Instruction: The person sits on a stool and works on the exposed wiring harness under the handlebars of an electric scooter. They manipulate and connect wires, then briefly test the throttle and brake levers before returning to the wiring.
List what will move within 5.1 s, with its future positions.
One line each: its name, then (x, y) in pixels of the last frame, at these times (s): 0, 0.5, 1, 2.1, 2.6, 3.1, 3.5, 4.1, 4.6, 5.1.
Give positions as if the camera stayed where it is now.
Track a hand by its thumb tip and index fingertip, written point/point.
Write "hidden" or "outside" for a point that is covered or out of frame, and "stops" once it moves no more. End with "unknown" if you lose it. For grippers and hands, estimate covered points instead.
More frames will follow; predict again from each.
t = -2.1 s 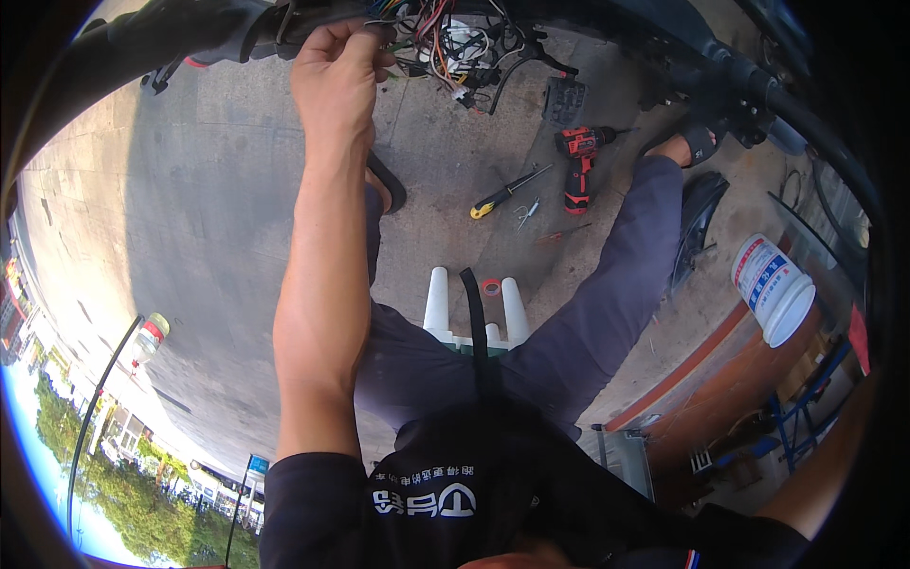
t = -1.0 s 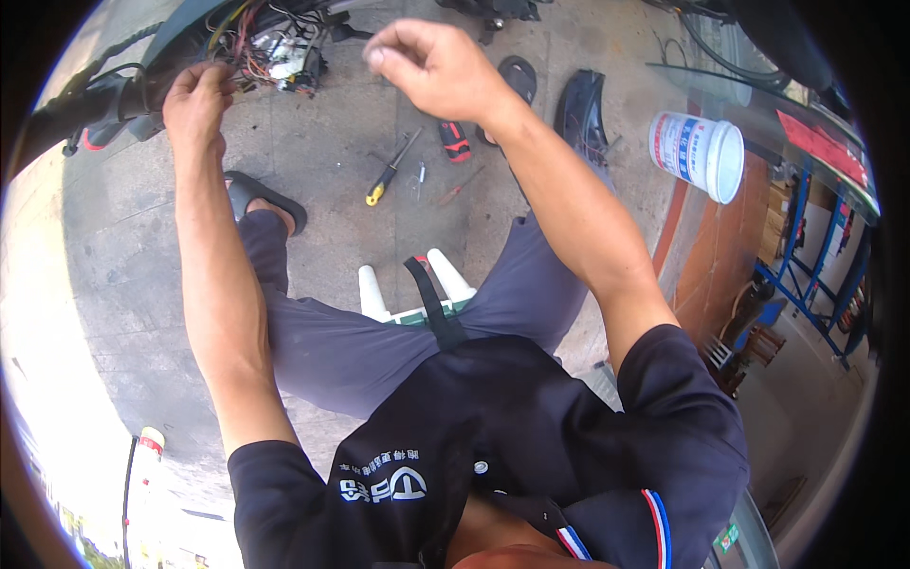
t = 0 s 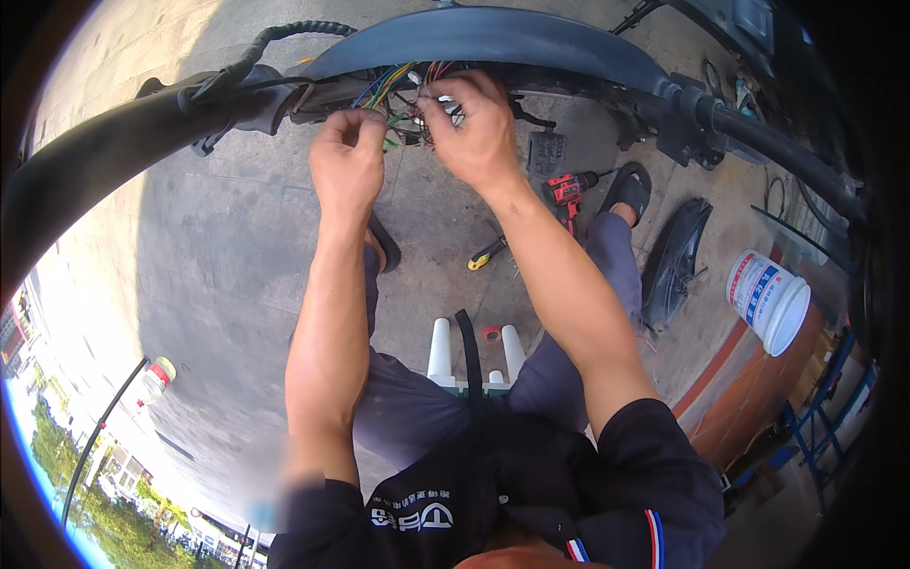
multicolored wiring harness with white connectors: (409, 105) (416, 109) (419, 118) (421, 112) (421, 114) (428, 114) (428, 114) (426, 115) (416, 106) (414, 105)
left hand: (375, 116)/(375, 119) (350, 105)/(346, 109) (368, 112)/(386, 105) (409, 121)/(395, 106) (404, 125)/(391, 103) (400, 123)/(393, 103) stops
right hand: (429, 101)/(434, 89) (459, 91)/(462, 86) (453, 94)/(455, 87) (442, 108)/(443, 99) (447, 103)/(446, 95) (451, 103)/(452, 97) (452, 99)/(452, 92) (448, 100)/(454, 94) (419, 127)/(418, 111) (420, 118)/(419, 109)

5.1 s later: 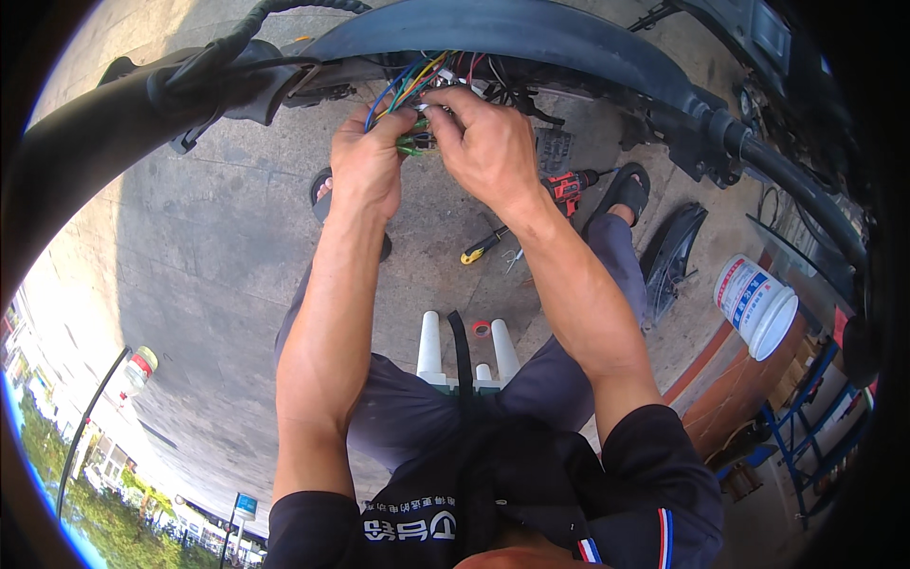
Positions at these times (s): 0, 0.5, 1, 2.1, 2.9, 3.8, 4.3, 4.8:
multicolored wiring harness with white connectors: (424, 94) (423, 95) (422, 97) (418, 103) (416, 95) (437, 100) stops
right hand: (432, 110)/(430, 99) (441, 115)/(438, 98) (437, 110)/(441, 93) (436, 109)/(433, 93) (435, 103)/(431, 89) (467, 147)/(459, 120) (486, 279)/(483, 257) (483, 322)/(481, 299)

